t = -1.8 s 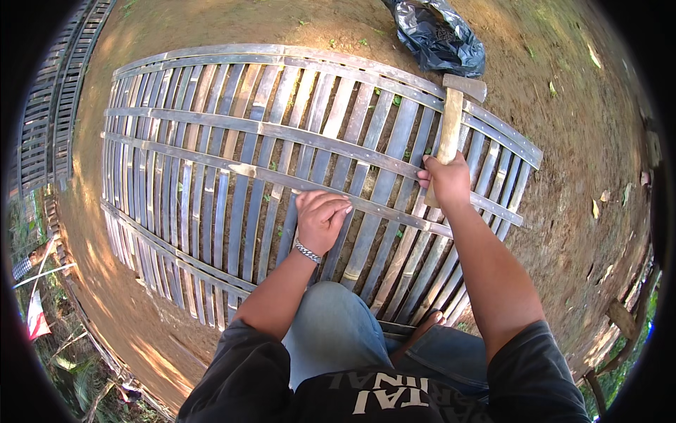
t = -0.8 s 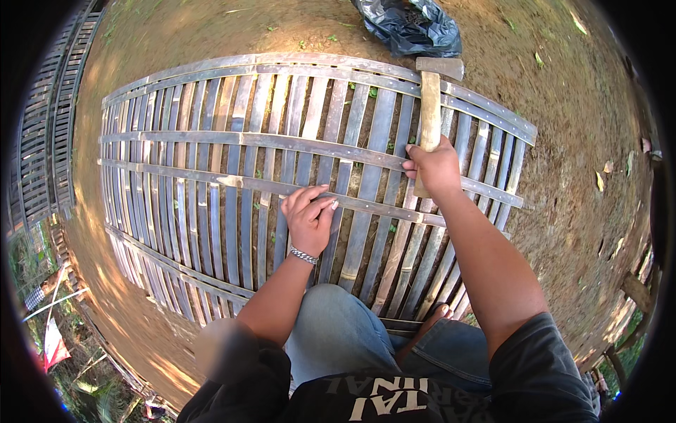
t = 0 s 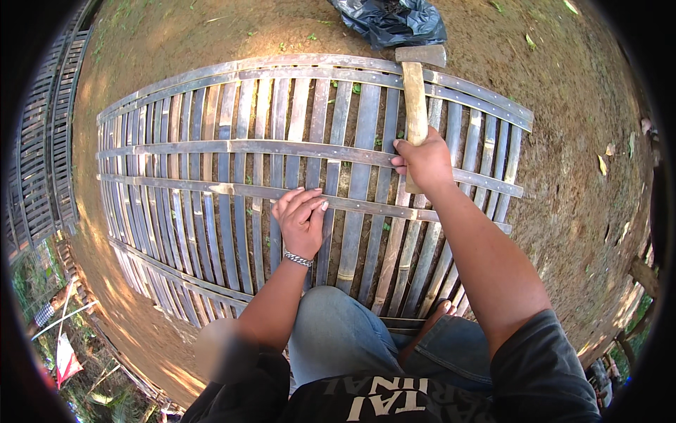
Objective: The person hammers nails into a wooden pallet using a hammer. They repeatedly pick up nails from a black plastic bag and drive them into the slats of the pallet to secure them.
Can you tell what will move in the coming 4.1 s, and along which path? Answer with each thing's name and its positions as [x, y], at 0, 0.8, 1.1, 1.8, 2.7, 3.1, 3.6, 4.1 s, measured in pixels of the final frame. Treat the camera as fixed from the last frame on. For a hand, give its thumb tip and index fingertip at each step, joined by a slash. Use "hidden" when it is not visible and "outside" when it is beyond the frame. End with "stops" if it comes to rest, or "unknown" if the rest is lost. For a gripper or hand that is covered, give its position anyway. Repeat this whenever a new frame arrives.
wooden-handled hammer: [415, 99] [414, 98] [392, 218] [386, 207] [385, 205] [399, 194] [403, 208] [386, 203]
small metal nail: [325, 202] [335, 198] [340, 198] [341, 194] [341, 194] [341, 196] hidden hidden
left hand: [324, 204]/[323, 201] [331, 201]/[330, 199] [334, 201]/[336, 201] [338, 199]/[338, 199] [338, 199]/[339, 198] [338, 200]/[336, 191] [300, 149]/[272, 130] [299, 146]/[277, 128]
right hand: [397, 142]/[407, 137] [404, 156]/[415, 149] [416, 255]/[418, 234] [414, 246]/[412, 222] [414, 242]/[411, 221] [422, 236]/[421, 213] [422, 244]/[418, 219] [416, 234]/[410, 212]

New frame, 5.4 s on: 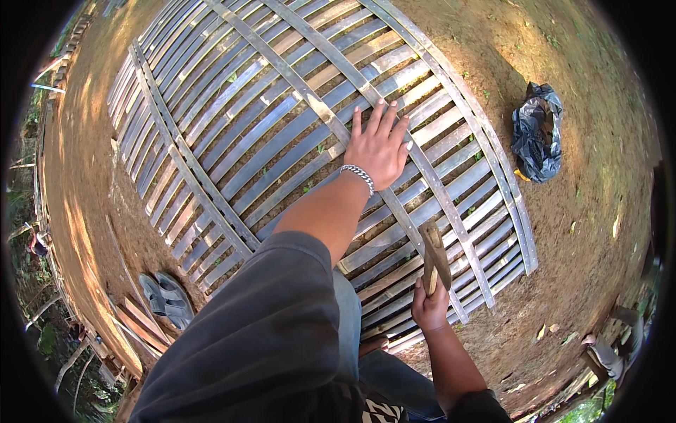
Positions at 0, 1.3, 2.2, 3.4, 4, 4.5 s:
wooden-handled hammer: [433, 264] [451, 202] stops
left hand: [403, 144]/[403, 116] [352, 212]/[359, 204] [364, 244]/[391, 192] [357, 203]/[358, 202] stops
right hand: [419, 279]/[429, 268] [416, 229]/[423, 225] stops

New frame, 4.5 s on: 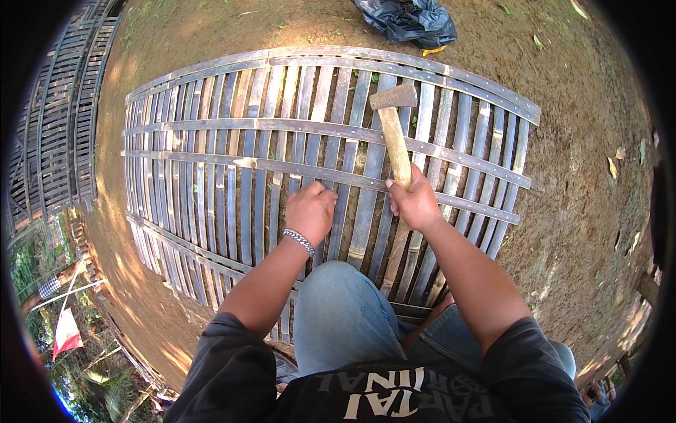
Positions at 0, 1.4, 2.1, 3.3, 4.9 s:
wooden-handled hammer: [394, 133] [398, 143] [448, 126] [447, 128] [454, 125]
left hand: [333, 201]/[332, 200] [319, 197]/[320, 194] [390, 21]/[387, 20] outside [334, 136]/[334, 134]
right hand: [387, 183]/[392, 172] [396, 191]/[403, 179] [420, 162]/[430, 160] [415, 162]/[425, 162] [426, 162]/[438, 156]

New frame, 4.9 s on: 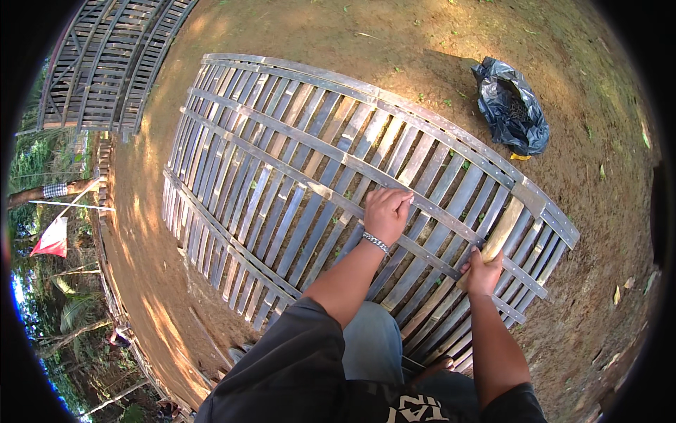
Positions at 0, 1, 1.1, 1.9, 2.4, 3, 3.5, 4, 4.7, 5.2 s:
wooden-handled hammer: [507, 224] [494, 219] [489, 217] [444, 226] [447, 221] [445, 222] [458, 218] [466, 230] [452, 220] [476, 230]
right hand: [473, 247]/[483, 245] [467, 257]/[477, 248] [465, 259]/[475, 247] [453, 267]/[458, 242] [456, 267]/[463, 242] [455, 266]/[461, 241] [459, 266]/[467, 243] [465, 278]/[473, 256] [456, 264]/[463, 240] [464, 264]/[470, 240]

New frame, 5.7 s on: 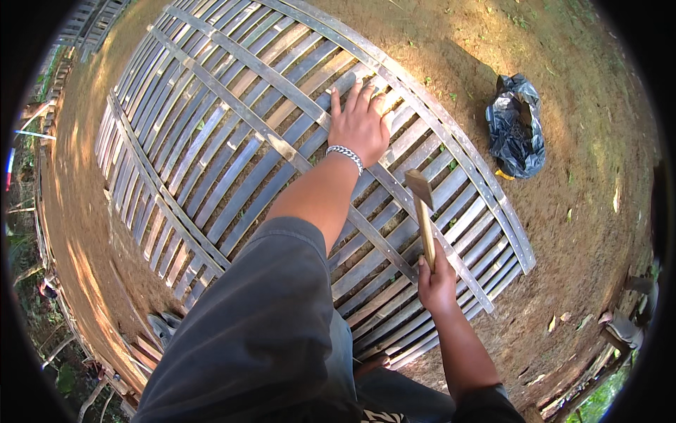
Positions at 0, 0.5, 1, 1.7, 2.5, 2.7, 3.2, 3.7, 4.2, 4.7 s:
wooden-handled hammer: [424, 215] [454, 222] [486, 269] [460, 244] [467, 254] [421, 209] [440, 209] [488, 209] [487, 202] [490, 200]
left hand: [383, 118]/[378, 95] [384, 118]/[379, 96] [384, 117]/[380, 93] [385, 117]/[381, 95] [387, 117]/[379, 103] [387, 118]/[379, 102] [385, 117]/[381, 93] [425, 129]/[427, 118] [492, 119]/[491, 121] [506, 128]/[506, 124]
right hand: [423, 261]/[434, 238] [431, 261]/[445, 238] [429, 264]/[438, 243] [433, 268]/[442, 245] [434, 262]/[440, 239] [428, 258]/[434, 238] [427, 256]/[434, 239] [456, 217]/[461, 219] [447, 218]/[452, 224] [450, 215]/[455, 220]

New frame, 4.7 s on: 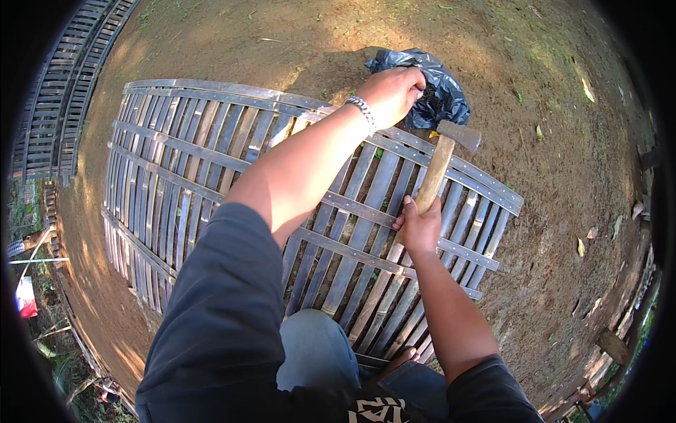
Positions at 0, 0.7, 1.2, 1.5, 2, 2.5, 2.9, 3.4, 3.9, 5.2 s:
wooden-handled hammer: [439, 164] [439, 165] [438, 168] [425, 169] [348, 210] [352, 204] [355, 205] [352, 207] [363, 197] [413, 198]
left hand: [412, 92]/[411, 88] [313, 191]/[311, 186] [318, 191]/[315, 191] [319, 191]/[317, 191] [320, 191]/[319, 192] [321, 191]/[321, 191] [321, 190]/[321, 192] [322, 190]/[322, 192] [323, 190]/[320, 190] [297, 142]/[286, 123]
right hand: [406, 197]/[416, 199] [408, 197]/[418, 196] [410, 198]/[420, 195] [405, 219]/[411, 210] [370, 255]/[370, 228] [370, 252]/[371, 225] [373, 254]/[373, 226] [375, 253]/[373, 227] [380, 249]/[381, 219] [386, 247]/[387, 218]

